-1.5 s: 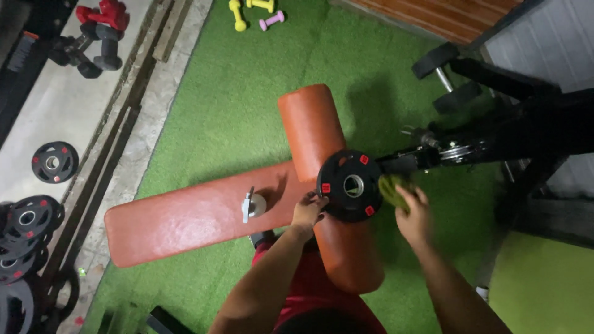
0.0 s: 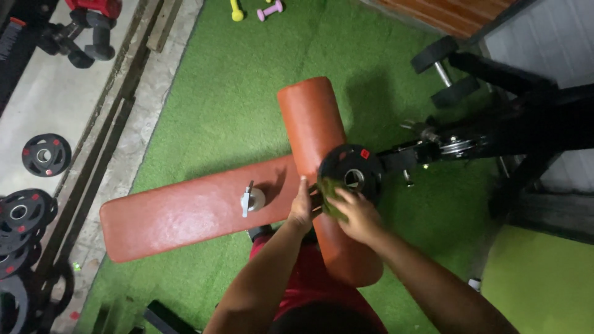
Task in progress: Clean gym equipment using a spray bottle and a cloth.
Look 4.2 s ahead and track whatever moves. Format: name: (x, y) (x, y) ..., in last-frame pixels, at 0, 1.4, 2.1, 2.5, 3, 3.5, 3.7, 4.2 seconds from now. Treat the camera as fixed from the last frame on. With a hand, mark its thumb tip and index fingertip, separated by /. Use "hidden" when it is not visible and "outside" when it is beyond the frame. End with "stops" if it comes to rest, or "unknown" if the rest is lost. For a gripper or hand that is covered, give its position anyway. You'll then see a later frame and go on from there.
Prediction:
olive green cloth: (331, 196) (383, 182) (382, 169) (369, 181) (369, 181) (348, 148) (321, 164) (366, 202)
left hand: (302, 178)/(320, 184) (335, 186)/(330, 170) (322, 187)/(317, 174) (323, 187)/(317, 175) (326, 188)/(319, 175) (300, 174)/(317, 180) (287, 171)/(314, 178) (294, 171)/(315, 178)
right hand: (343, 218)/(330, 194) (377, 181)/(384, 167) (388, 188)/(384, 160) (374, 198)/(371, 171) (370, 188)/(376, 179) (351, 163)/(354, 141) (325, 193)/(318, 168) (369, 220)/(365, 198)

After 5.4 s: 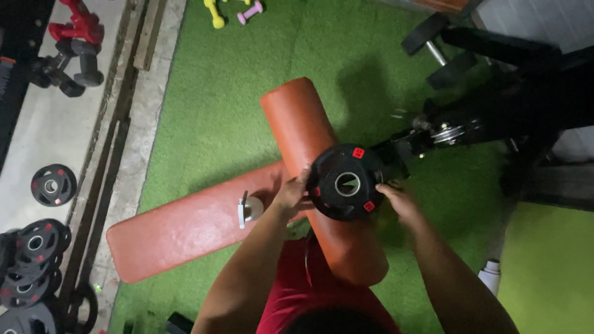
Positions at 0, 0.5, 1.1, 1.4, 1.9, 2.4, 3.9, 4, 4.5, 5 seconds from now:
small black weight plate with red labels: (347, 183) (341, 191) (335, 181) (335, 180) (337, 177) stops
olive green cloth: (392, 193) (379, 188) (377, 172) (348, 153) (344, 206) (324, 159) (350, 170) (345, 152) (314, 191) (364, 158)
left hand: (309, 170)/(317, 181) (314, 184)/(320, 180) (313, 190)/(302, 168) (309, 186)/(304, 169) (272, 175)/(303, 173) (284, 177)/(311, 178) (308, 184)/(313, 184) (299, 183)/(311, 182) (265, 183)/(299, 177) (312, 188)/(306, 174)
right hand: (378, 187)/(377, 185) (381, 212)/(381, 192) (379, 183)/(379, 169) (345, 160)/(351, 149) (349, 233)/(338, 218) (332, 175)/(330, 150) (351, 164)/(347, 163) (348, 150)/(345, 142) (322, 221)/(308, 208) (368, 177)/(365, 152)

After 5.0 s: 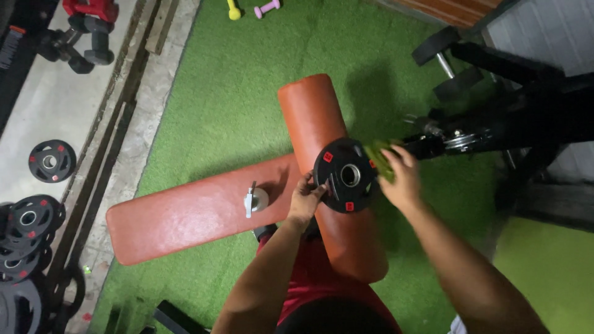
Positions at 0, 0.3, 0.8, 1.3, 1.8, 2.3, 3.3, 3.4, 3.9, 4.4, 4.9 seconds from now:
small black weight plate with red labels: (348, 175) (344, 177) (348, 176) (350, 177) (347, 172) (348, 172) (176, 241) (112, 264) (49, 268) (122, 254) (133, 236)
olive green cloth: (380, 160) (340, 155) (381, 184) (363, 195) (359, 158) (388, 188) (137, 213) (147, 192) (137, 257) (154, 227) (171, 251)
left hand: (323, 186)/(317, 171) (320, 187)/(312, 171) (325, 185)/(318, 170) (325, 186)/(319, 171) (322, 184)/(321, 176) (336, 185)/(333, 180) (168, 239)/(161, 232) (100, 273)/(93, 251) outside (95, 271)/(106, 276) (120, 250)/(129, 248)
right hand: (382, 180)/(382, 153) (347, 167)/(341, 145) (372, 161)/(373, 160) (363, 216)/(364, 187) (364, 175)/(365, 150) (384, 200)/(387, 188) (173, 239)/(128, 220) (165, 210)/(139, 185) (120, 240)/(116, 230) (141, 226)/(145, 225) (165, 237)/(170, 236)

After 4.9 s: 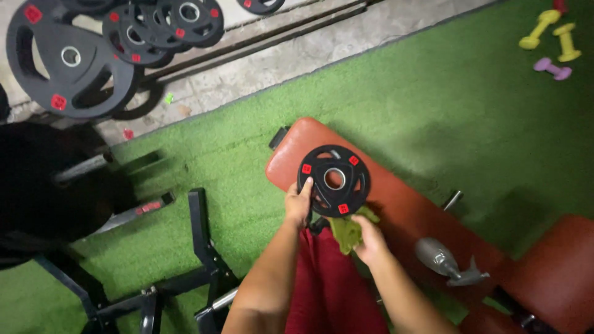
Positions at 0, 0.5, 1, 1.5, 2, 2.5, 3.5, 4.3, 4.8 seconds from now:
small black weight plate with red labels: (334, 181) (330, 180) (328, 175) (333, 175) (338, 176) (339, 172) (345, 188) (324, 182) (326, 182)
olive green cloth: (350, 229) (334, 151) (354, 202) (344, 176) (351, 180) (357, 193) (378, 185) (335, 169) (359, 179)
left hand: (309, 180)/(315, 184) (276, 179)/(307, 182) (264, 167)/(295, 167) (279, 165)/(304, 169) (297, 169)/(319, 174) (325, 171)/(324, 172) (316, 193)/(322, 195) (310, 169)/(326, 169) (309, 167)/(320, 166)
right hand: (360, 214)/(355, 212) (332, 168)/(335, 148) (363, 227)/(342, 210) (342, 196)/(334, 175) (348, 185)/(345, 178) (355, 206)/(357, 192) (375, 174)/(375, 166) (327, 182)/(340, 158) (353, 179)/(368, 160)

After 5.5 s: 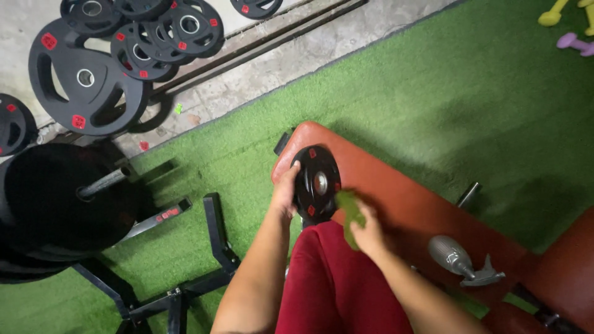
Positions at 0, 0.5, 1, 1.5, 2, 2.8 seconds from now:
olive green cloth: (350, 214) (334, 175) (333, 210) (316, 209) (341, 204) (325, 167)
left hand: (299, 163)/(313, 167) (297, 166)/(310, 168) (297, 167)/(307, 170) (294, 171)/(305, 171) (293, 164)/(304, 163) (292, 181)/(291, 177)
right hand: (350, 222)/(353, 200) (350, 189)/(328, 174) (329, 201)/(322, 188) (323, 231)/(315, 203) (343, 216)/(335, 205) (329, 173)/(320, 161)

